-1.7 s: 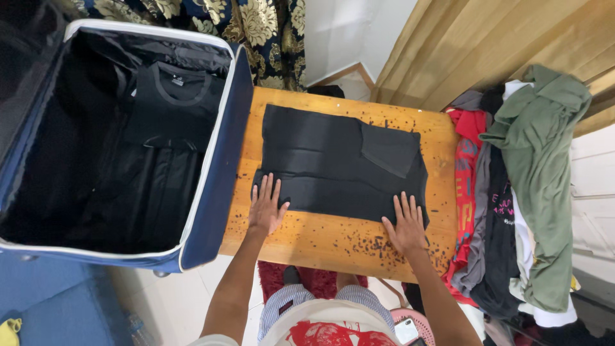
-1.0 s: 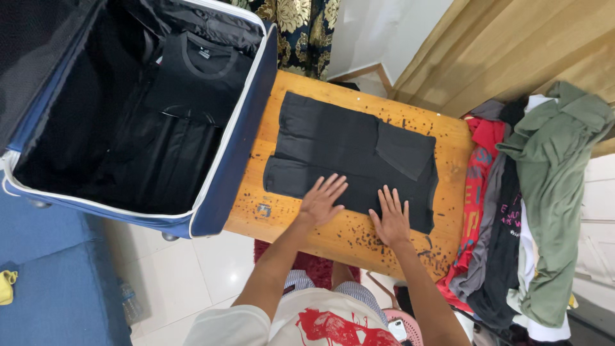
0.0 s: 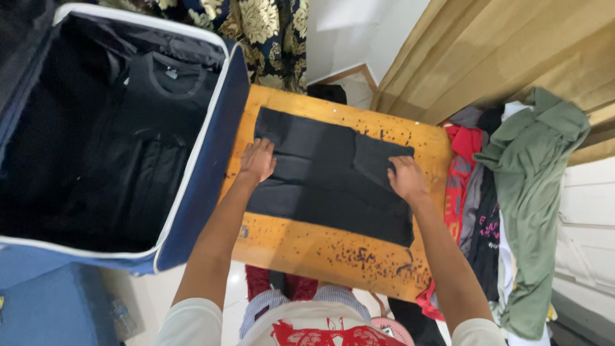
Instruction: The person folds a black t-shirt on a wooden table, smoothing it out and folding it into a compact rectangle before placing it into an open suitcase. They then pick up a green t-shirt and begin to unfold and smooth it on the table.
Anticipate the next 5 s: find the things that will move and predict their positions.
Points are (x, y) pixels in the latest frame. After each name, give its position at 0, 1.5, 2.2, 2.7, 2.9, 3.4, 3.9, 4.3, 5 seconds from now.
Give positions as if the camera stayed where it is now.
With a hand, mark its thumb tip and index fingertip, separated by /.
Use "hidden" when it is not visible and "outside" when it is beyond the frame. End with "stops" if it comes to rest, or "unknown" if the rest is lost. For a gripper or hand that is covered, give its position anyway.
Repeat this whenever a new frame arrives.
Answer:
black t-shirt with small white logo: (332, 175) (329, 189) (323, 199) (321, 197) (323, 200) (327, 199) stops
left hand: (274, 159)/(270, 147) (261, 149)/(261, 150) (256, 183)/(255, 177) (259, 187)/(252, 178) (297, 186)/(289, 169) (355, 193)/(351, 167) (336, 184)/(326, 158) (278, 178)/(261, 154) (276, 180)/(259, 156)
right hand: (391, 170)/(391, 160) (389, 167)/(393, 162) (384, 192)/(389, 186) (381, 202)/(388, 197) (378, 203)/(384, 196) (356, 194)/(366, 173) (385, 192)/(407, 175) (384, 195)/(407, 178) (342, 198)/(354, 173)

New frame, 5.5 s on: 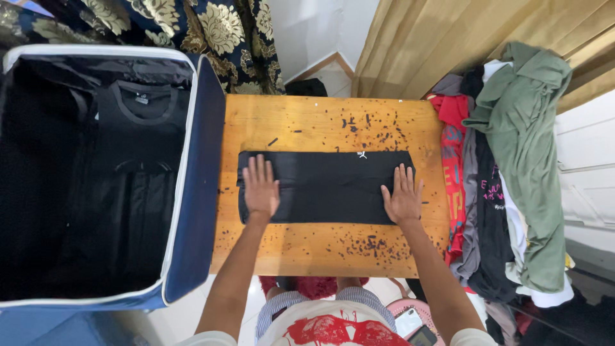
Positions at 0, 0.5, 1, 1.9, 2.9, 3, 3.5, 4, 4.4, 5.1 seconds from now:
black t-shirt with small white logo: (327, 187) (326, 187) (327, 192) (319, 205) (326, 198) (326, 200) (329, 195) stops
left hand: (281, 180)/(268, 159) (344, 210)/(336, 182) (262, 222)/(250, 200) (249, 252)/(237, 229) (261, 237)/(248, 222) (258, 233)/(247, 220) (253, 200)/(233, 189) (252, 191)/(241, 185) (255, 191)/(245, 186) (251, 179)/(246, 180)
right hand: (383, 186)/(398, 166) (360, 201)/(372, 179) (366, 210)/(376, 188) (358, 238)/(368, 219) (371, 233)/(377, 214) (370, 231)/(376, 215) (358, 221)/(360, 194) (354, 220)/(355, 187) (357, 220)/(358, 192) (353, 219)/(358, 192)

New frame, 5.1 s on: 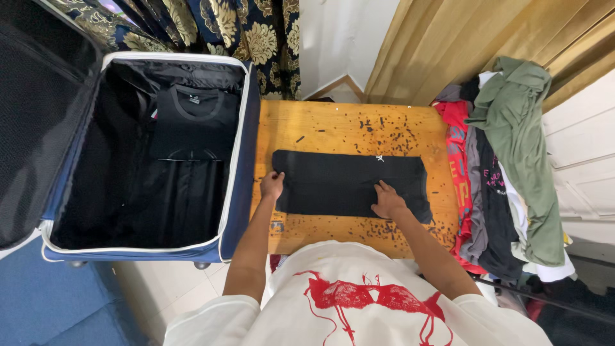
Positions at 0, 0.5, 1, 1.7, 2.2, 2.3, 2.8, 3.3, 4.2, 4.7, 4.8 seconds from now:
black t-shirt with small white logo: (350, 185) (368, 189) (374, 189) (380, 190) (383, 187) (382, 188) (358, 182) (352, 179) (351, 179) (352, 176) (353, 174)
left hand: (285, 170)/(279, 173) (313, 170)/(309, 165) (322, 178)/(329, 171) (347, 196)/(340, 172) (347, 205)/(344, 181) (345, 206)/(342, 182) (320, 199)/(318, 174) (306, 208)/(306, 198) (304, 209)/(304, 199) (302, 207)/(306, 156) (301, 205)/(306, 155)
right hand: (374, 207)/(377, 185) (326, 177)/(331, 163) (331, 182)/(333, 167) (374, 186)/(372, 172) (385, 198)/(394, 182) (382, 204)/(392, 189) (364, 203)/(368, 187) (352, 208)/(340, 191) (360, 212)/(350, 201) (337, 190)/(341, 189) (321, 174)/(319, 164)

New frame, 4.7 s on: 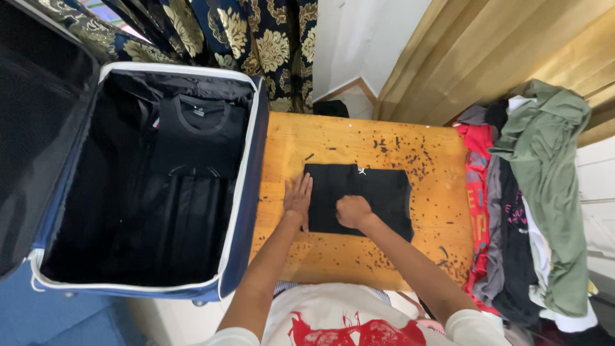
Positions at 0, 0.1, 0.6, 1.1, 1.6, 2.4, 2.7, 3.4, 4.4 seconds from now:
left hand: (303, 231)/(310, 177) (302, 229)/(309, 175) (304, 230)/(310, 175) (304, 233)/(312, 177) (344, 231)/(340, 200) (317, 224)/(312, 200) (320, 223)/(315, 191) (319, 224)/(313, 191) (313, 198)/(304, 171)
right hand: (341, 214)/(345, 213) (325, 197)/(322, 186) (338, 184)/(355, 161) (338, 222)/(344, 197) (353, 226)/(354, 204) (366, 186)/(366, 181) (362, 164)/(365, 157) (324, 201)/(326, 181) (333, 205)/(339, 184)

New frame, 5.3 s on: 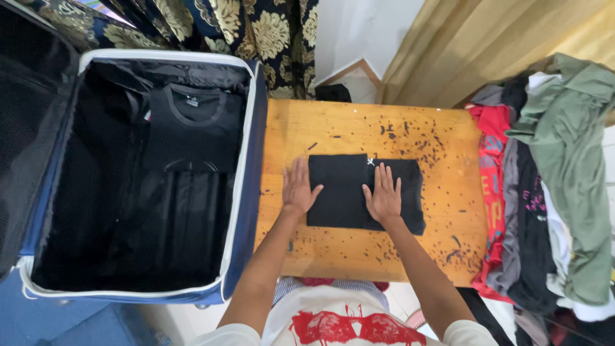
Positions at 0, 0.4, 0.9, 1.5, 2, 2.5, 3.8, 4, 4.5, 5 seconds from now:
black t-shirt with small white logo: (364, 193) (363, 194) (354, 197) (361, 200) (373, 200) (385, 196) (386, 200) (385, 200) (371, 191) (364, 198)
left hand: (321, 185)/(303, 161) (319, 213)/(302, 200) (306, 209)/(298, 204) (331, 200)/(329, 192) (368, 240)/(353, 199) (368, 236)/(371, 202) (356, 193)/(362, 175) (355, 192)/(361, 174) (333, 210)/(335, 187) (330, 234)/(327, 216)
right hand: (363, 185)/(379, 166) (389, 219)/(405, 200) (379, 222)/(395, 204) (344, 203)/(351, 189) (376, 200)/(376, 182) (404, 204)/(407, 190) (375, 247)/(370, 224) (369, 246)/(368, 225) (376, 234)/(383, 221) (392, 227)/(396, 212)

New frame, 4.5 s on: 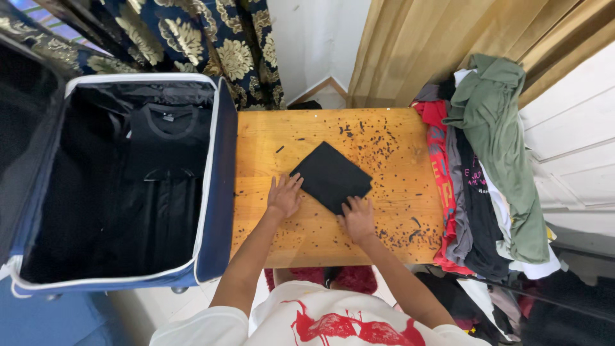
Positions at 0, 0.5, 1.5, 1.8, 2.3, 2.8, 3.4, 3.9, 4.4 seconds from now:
left hand: (299, 197)/(300, 178) (298, 218)/(294, 203) (306, 198)/(304, 194) (309, 197)/(304, 195) (305, 194)/(304, 189) (303, 189)/(304, 189) (307, 194)/(301, 194) (306, 203)/(298, 198) (318, 186)/(307, 169)
right hand: (339, 216)/(345, 204) (354, 209)/(356, 196) (360, 203)/(360, 199) (360, 200)/(363, 200) (365, 202)/(365, 203) (364, 199)/(363, 197) (364, 198)/(366, 197) (363, 199)/(365, 197) (335, 190)/(339, 174)

